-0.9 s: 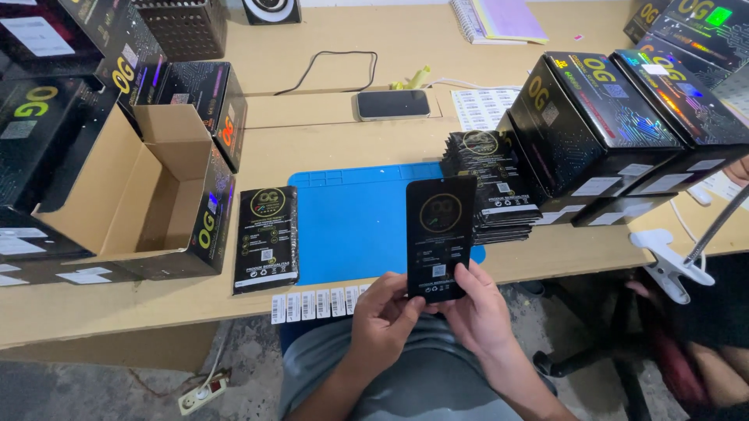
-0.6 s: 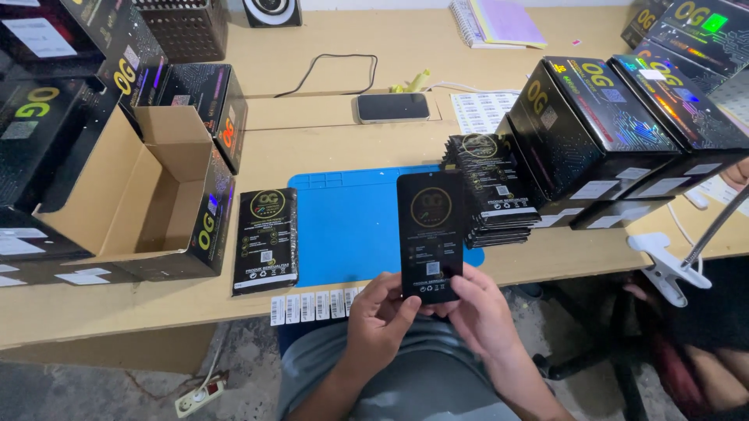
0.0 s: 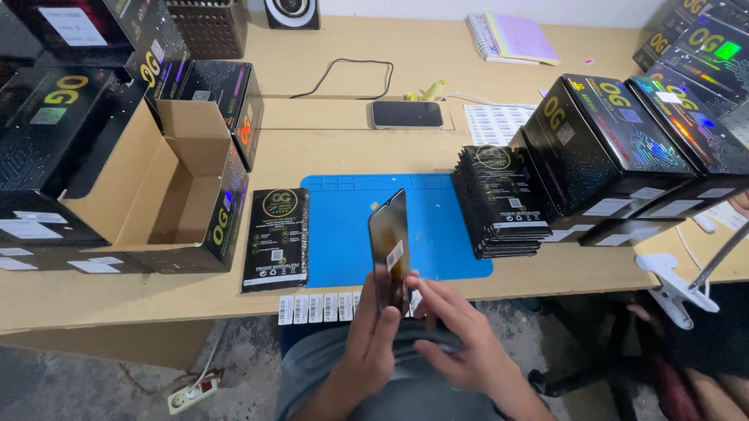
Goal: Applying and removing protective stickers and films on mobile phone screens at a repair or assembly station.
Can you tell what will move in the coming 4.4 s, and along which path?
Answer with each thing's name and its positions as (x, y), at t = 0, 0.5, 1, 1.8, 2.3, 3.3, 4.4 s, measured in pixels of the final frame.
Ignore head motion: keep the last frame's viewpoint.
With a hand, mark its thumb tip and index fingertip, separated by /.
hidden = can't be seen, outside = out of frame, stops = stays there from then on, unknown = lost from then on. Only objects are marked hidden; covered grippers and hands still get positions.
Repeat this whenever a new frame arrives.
phone screen with orange flex cable: (390, 255) (332, 261) (343, 263) (396, 273) (406, 284) (403, 262) (481, 299)
white barcode sticker: hidden (428, 302) (428, 302) (469, 299) (424, 261) (405, 241) hidden
black OG packaging sleeve: (276, 239) (276, 239) (276, 239) (276, 239) (276, 239) (276, 239) (309, 241)
left hand: (391, 307)/(401, 265) (354, 322)/(358, 272) (362, 330)/(366, 277) (390, 339)/(409, 293) (404, 338)/(411, 293) (404, 318)/(402, 269) (304, 288)/(326, 249)
right hand: (420, 337)/(417, 284) (461, 338)/(437, 316) (459, 332)/(437, 316) (487, 314)/(484, 311) (413, 263)/(446, 274) (507, 357)/(455, 320) (478, 323)/(480, 337)

